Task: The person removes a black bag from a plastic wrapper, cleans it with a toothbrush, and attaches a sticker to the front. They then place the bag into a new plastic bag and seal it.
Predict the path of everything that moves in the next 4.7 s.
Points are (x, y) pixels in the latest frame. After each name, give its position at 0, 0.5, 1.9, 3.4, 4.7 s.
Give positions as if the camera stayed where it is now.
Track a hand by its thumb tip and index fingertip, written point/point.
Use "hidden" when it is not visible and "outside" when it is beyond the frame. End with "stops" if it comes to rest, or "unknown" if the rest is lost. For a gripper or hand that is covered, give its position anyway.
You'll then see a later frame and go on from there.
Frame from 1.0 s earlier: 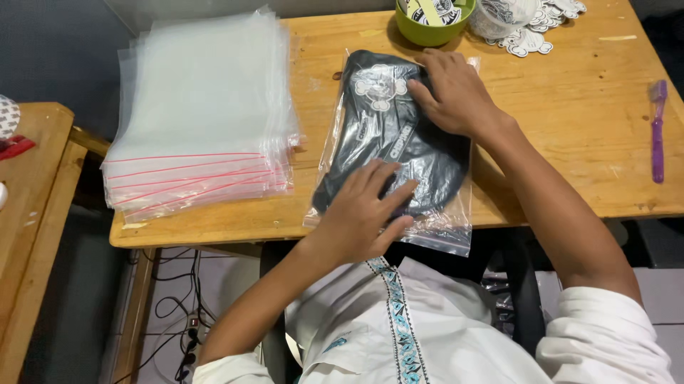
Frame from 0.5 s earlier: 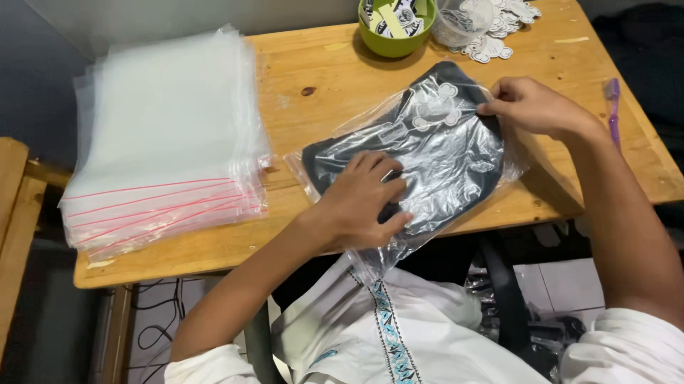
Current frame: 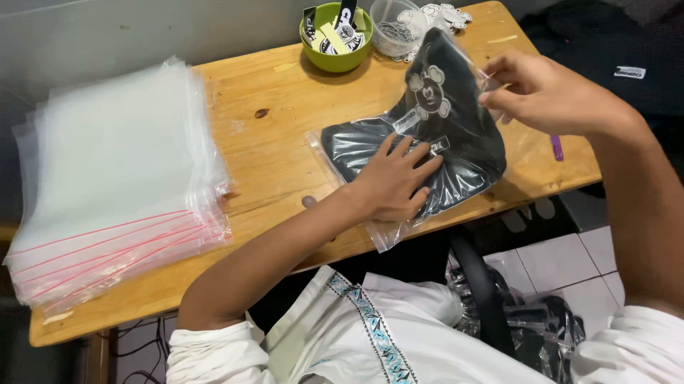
black bag in clear plastic zip bag: (430, 147) (409, 162) (365, 174) stops
left hand: (429, 190)/(440, 159) (411, 201)/(429, 165) (373, 145)/(381, 107) (367, 172)/(365, 136) (367, 204)/(359, 181)
right hand: (482, 95)/(478, 83) (441, 120)/(401, 122) (373, 201)/(368, 147) (372, 222)/(366, 160) (389, 173)/(381, 176)

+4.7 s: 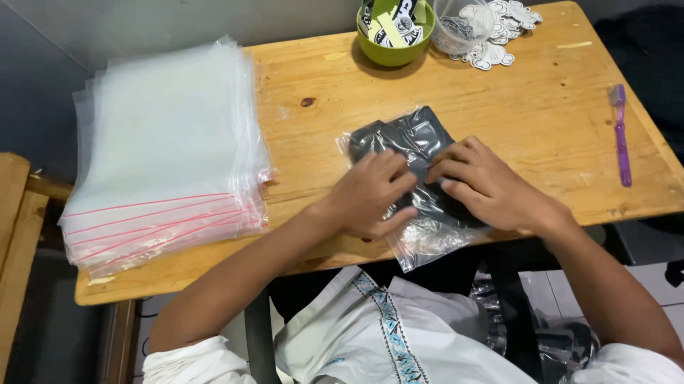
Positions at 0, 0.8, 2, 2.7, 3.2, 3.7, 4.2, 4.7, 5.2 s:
black bag in clear plastic zip bag: (419, 181) (432, 193) (439, 196) (440, 193) (509, 193) outside outside stops
left hand: (415, 212)/(409, 186) (408, 212)/(413, 186) (415, 217)/(416, 191) (353, 169)/(353, 164) (431, 184)/(411, 139) outside outside (674, 170)/outside (623, 143)/(629, 143)
right hand: (443, 182)/(432, 183) (338, 137)/(343, 140) (352, 149)/(364, 149) (367, 141)/(408, 113) (629, 172)/(613, 148) outside outside outside outside

